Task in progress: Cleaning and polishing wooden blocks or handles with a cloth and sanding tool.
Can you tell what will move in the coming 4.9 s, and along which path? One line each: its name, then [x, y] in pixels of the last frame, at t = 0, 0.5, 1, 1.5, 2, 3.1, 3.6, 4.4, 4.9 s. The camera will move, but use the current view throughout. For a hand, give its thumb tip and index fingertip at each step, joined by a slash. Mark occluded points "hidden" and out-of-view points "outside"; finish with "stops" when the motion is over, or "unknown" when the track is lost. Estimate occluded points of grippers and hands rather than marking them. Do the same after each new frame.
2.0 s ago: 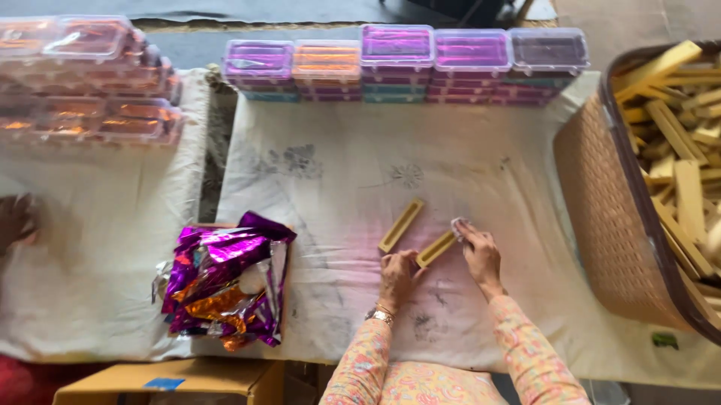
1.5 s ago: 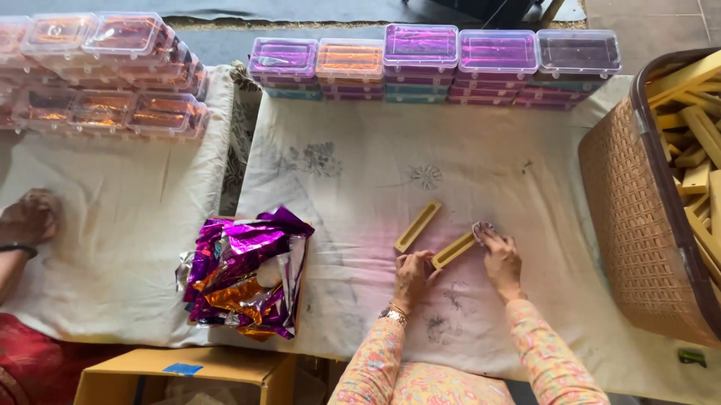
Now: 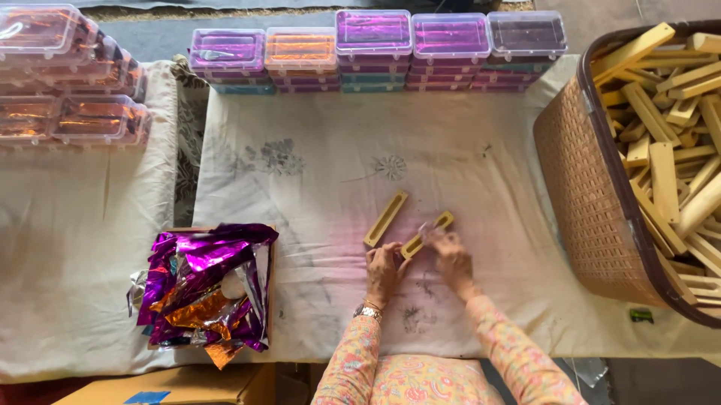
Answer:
pale pink striped cloth: [427, 232] [417, 243] [411, 247] [409, 250] [413, 249] [442, 228] [450, 228] [413, 254] [427, 243]
right hand: [444, 254]/[429, 236] [437, 262]/[420, 240] [428, 266]/[411, 246] [422, 270]/[408, 250] [427, 268]/[412, 243] [446, 246]/[440, 225] [452, 246]/[442, 227] [422, 274]/[410, 253] [434, 262]/[424, 242]

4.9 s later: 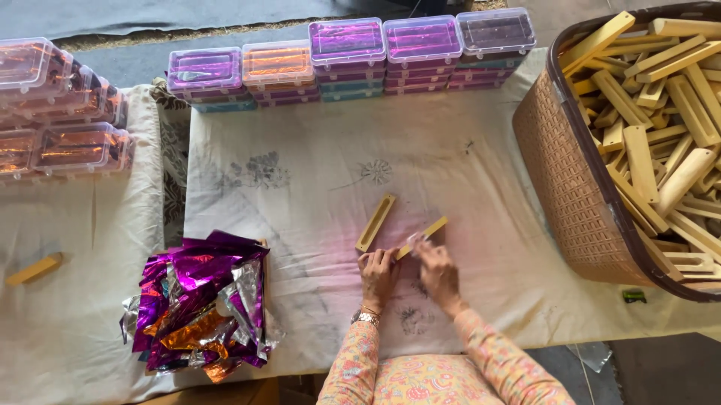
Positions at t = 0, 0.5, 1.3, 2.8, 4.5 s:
pale pink striped cloth: [417, 241] [433, 227] [405, 250] [449, 224] [438, 235]
right hand: [426, 259]/[414, 240] [438, 246]/[427, 227] [419, 269]/[406, 249] [448, 242]/[440, 226] [440, 245]/[432, 231]

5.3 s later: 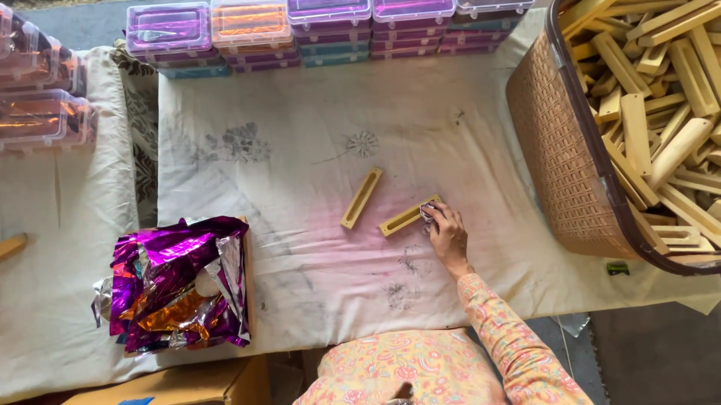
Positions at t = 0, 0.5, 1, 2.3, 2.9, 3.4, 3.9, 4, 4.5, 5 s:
slotted wooden block: [409, 216] [409, 216] [409, 216] [409, 222] [412, 224] [411, 223] [407, 236] [403, 237] [406, 236] [408, 244]
slotted wooden block: [362, 198] [362, 198] [362, 198] [362, 198] [362, 198] [362, 204] [404, 230] [402, 230] [405, 230] [407, 238]
pale pink striped cloth: [429, 210] [430, 210] [431, 213] [421, 221] [486, 200] [498, 199] stops
right hand: [433, 221]/[425, 208] [434, 220]/[426, 206] [437, 222]/[428, 208] [419, 235]/[412, 220] [462, 220]/[474, 197] [455, 229]/[453, 213] [408, 248]/[405, 217] [408, 244]/[400, 221] [415, 235]/[405, 219] [425, 242]/[418, 227]

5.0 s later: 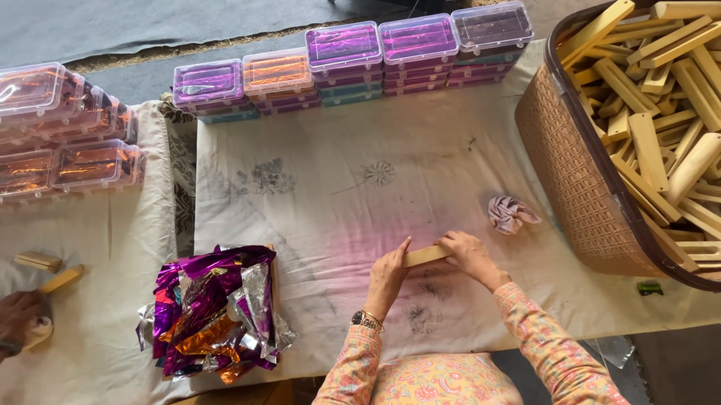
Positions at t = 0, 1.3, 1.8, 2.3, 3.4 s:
slotted wooden block: [427, 260] [422, 246] [420, 244] [421, 243] [418, 236]
slotted wooden block: [426, 254] [421, 239] [420, 237] [420, 236] [417, 229]
left hand: [408, 268]/[408, 237] [391, 252]/[393, 234] [392, 247]/[389, 218] [389, 250]/[384, 222] [369, 299]/[362, 277]
right hand: [445, 258]/[437, 243] [452, 245]/[448, 228] [451, 243]/[448, 226] [454, 243]/[448, 222] [457, 263]/[473, 229]

